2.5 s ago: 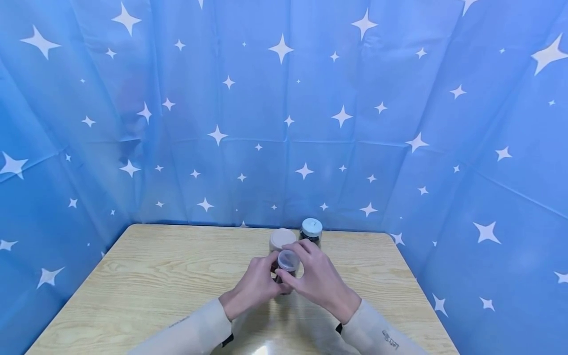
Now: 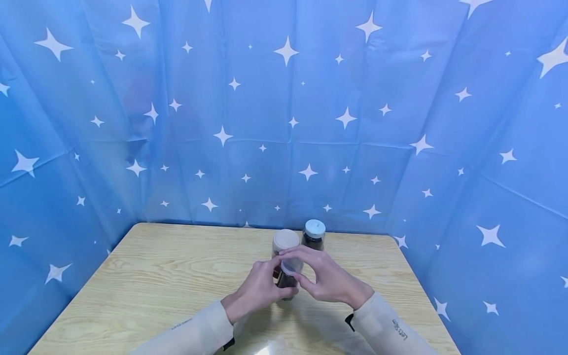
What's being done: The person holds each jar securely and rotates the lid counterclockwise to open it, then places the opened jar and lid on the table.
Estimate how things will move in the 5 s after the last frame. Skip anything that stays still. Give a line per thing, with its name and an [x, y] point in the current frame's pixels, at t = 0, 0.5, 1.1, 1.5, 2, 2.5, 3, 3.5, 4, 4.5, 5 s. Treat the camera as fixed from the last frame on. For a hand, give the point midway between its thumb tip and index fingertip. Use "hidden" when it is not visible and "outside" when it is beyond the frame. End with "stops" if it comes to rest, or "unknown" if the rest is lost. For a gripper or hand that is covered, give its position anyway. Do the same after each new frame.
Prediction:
small clear jar with dark contents: [287, 279] [286, 279] [285, 276] [285, 275] [281, 275] [276, 273] [275, 270] [272, 268] [265, 261] [259, 252] [258, 245]
small translucent lid: [292, 263] [294, 263] [298, 263] [304, 262] [309, 263] [321, 261] [336, 265] [342, 269] stops
left hand: [301, 277] [301, 279] [298, 280] [298, 279] [294, 278] [290, 278] [290, 277] [286, 273] [279, 267] [272, 256] [269, 247]
right hand: [294, 268] [297, 266] [301, 265] [304, 263] [310, 264] [322, 260] [337, 264] [344, 270] [343, 272] [343, 267] [341, 263]

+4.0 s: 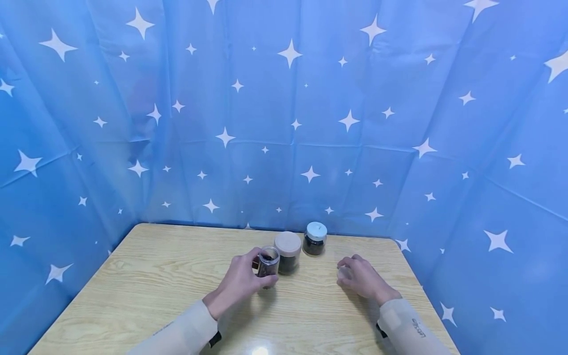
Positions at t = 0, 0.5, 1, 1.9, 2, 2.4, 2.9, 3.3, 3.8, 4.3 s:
small clear jar with dark contents: [268, 264] [262, 254] [260, 247] stops
left hand: [281, 269] [273, 258] [270, 249] [268, 247] [268, 247] [266, 248] [263, 247] [269, 247] [292, 251] [302, 249]
right hand: [345, 275] [344, 270] [342, 265] [339, 269] [340, 269] [340, 270] [339, 270] [334, 270] [331, 271] [329, 272]

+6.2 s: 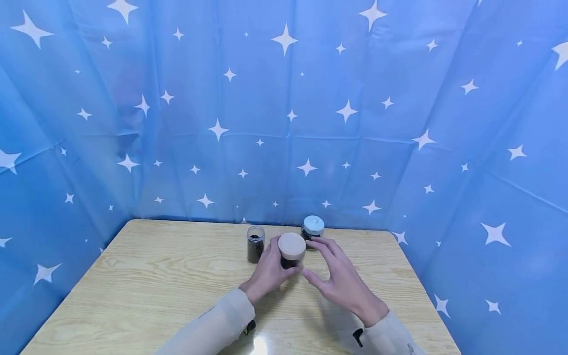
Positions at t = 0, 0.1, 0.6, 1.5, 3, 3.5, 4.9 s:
wide clear jar with dark contents: [290, 263] [291, 263] [290, 272] [285, 283] stops
pale pink jar lid: [291, 246] [292, 247] [294, 254] [294, 270] [295, 268] [288, 265] [293, 267]
left hand: [298, 252] [299, 255] [301, 266] [300, 281] [307, 281] [299, 279] [305, 280]
right hand: [312, 256] [309, 257] [304, 258] [294, 267] [293, 263] [285, 262] [288, 267]

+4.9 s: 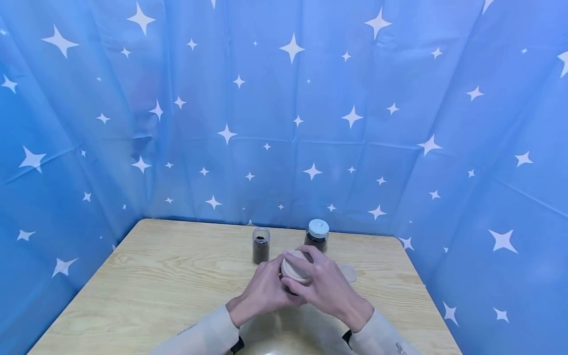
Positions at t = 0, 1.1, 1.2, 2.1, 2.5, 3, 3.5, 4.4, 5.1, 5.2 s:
right hand: [291, 267] [290, 278] [290, 279] [291, 267] [291, 263] [291, 265] [291, 271] [293, 276] [290, 275] [289, 275]

